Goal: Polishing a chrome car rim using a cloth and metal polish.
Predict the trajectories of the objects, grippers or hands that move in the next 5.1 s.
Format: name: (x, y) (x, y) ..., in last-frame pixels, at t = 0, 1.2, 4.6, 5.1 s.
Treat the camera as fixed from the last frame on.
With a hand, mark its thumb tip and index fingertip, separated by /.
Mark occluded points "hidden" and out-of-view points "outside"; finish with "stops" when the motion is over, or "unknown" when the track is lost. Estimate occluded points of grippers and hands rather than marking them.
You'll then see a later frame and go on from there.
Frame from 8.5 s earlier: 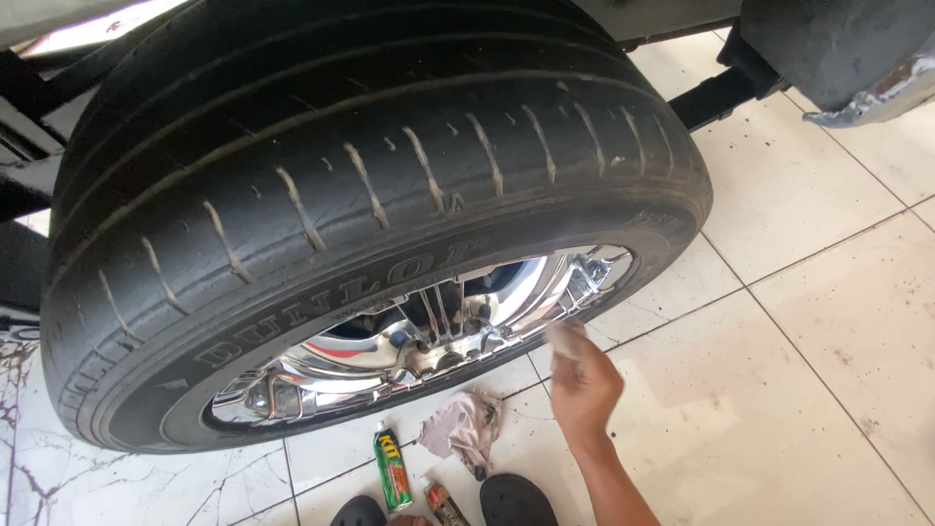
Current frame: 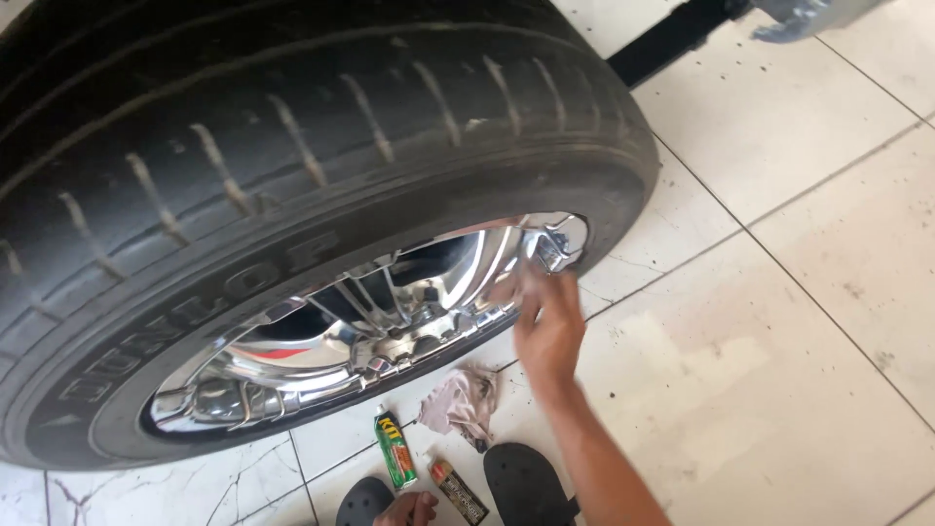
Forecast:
small beige polishing cloth: (535, 278) (379, 290) (462, 269) (442, 280)
left hand: (425, 490)/(429, 501) (438, 473)/(443, 486) unknown
right hand: (529, 286)/(527, 256) (386, 316)/(367, 296) (453, 314)/(450, 296) (396, 330)/(426, 259)

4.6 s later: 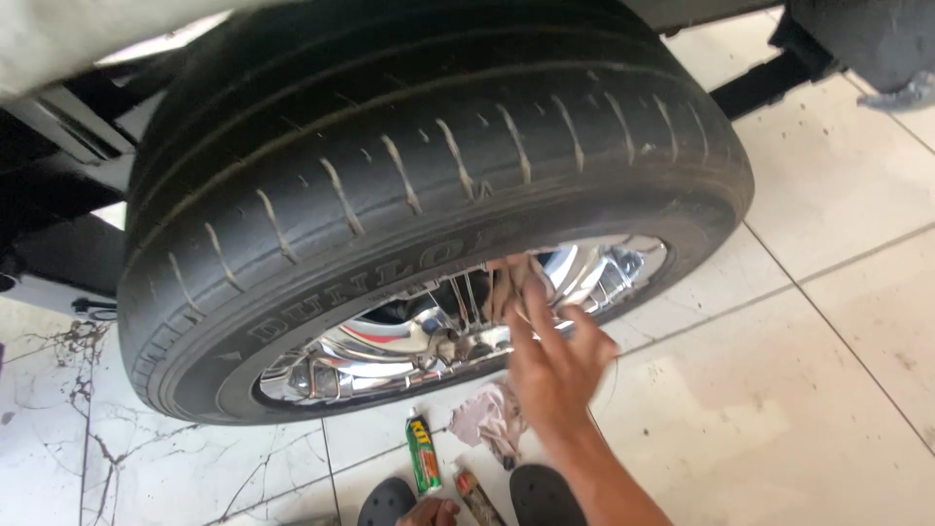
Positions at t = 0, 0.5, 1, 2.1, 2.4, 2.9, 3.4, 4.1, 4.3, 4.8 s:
small beige polishing cloth: (522, 288) (512, 294) (517, 272) (530, 267) (539, 277) (566, 301) (556, 292) (541, 273) (546, 283) (536, 277)
right hand: (508, 329)/(510, 311) (463, 336)/(499, 273) (462, 347)/(497, 283) (478, 304)/(517, 251) (493, 311)/(534, 265) (534, 337)/(549, 302) (554, 302)/(547, 299) (510, 318)/(562, 263) (503, 321)/(551, 283) (503, 306)/(535, 275)

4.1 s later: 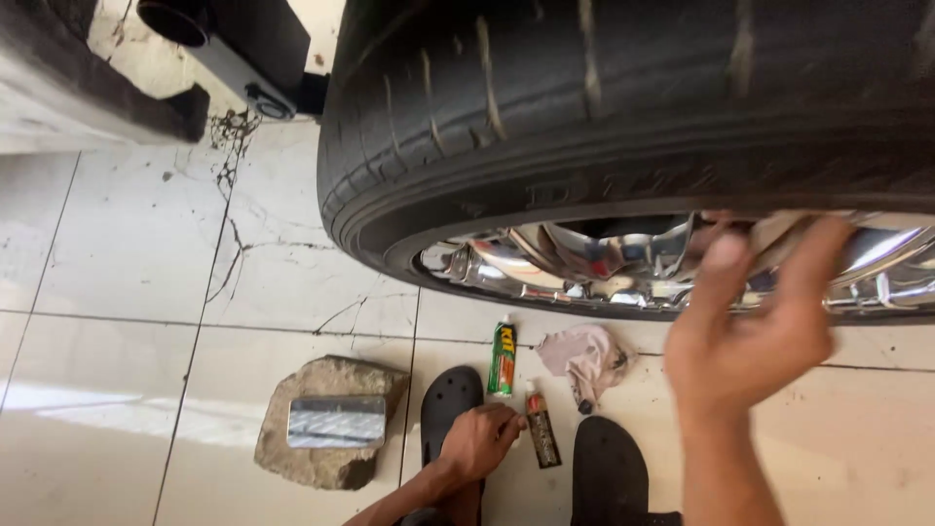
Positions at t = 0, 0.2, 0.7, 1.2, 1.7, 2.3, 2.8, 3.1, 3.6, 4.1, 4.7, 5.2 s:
small beige polishing cloth: (782, 241) (777, 256) (759, 243) (748, 243) (719, 236) (600, 231) (635, 258) (646, 258) (630, 279) (595, 239) (598, 245) (583, 234)
right hand: (707, 278)/(818, 240) (688, 278)/(785, 257) (692, 260)/(759, 240) (635, 240)/(671, 206) (627, 231)/(651, 200) (641, 236)/(638, 250) (654, 271)/(657, 279) (648, 280)/(657, 287) (610, 304)/(613, 304) (543, 270)/(553, 247) (574, 291)/(576, 254) (511, 255)/(534, 199)

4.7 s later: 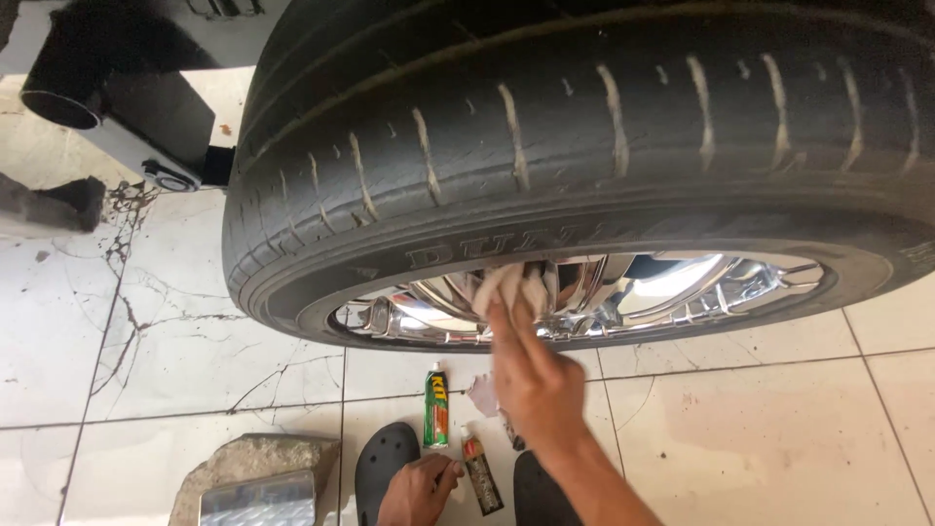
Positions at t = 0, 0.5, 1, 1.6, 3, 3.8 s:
small beige polishing cloth: (511, 289) (493, 284) (601, 330) (565, 343) (602, 296) (586, 283)
left hand: (455, 465)/(451, 476) (451, 472)/(443, 482) (448, 471)/(445, 474) (450, 467)/(445, 479) (427, 465)/(427, 473) (429, 461)/(426, 472)
right hand: (496, 334)/(493, 300) (431, 309)/(445, 256) (598, 352)/(601, 333) (553, 358)/(548, 339) (597, 296)/(610, 281) (576, 313)/(594, 283)

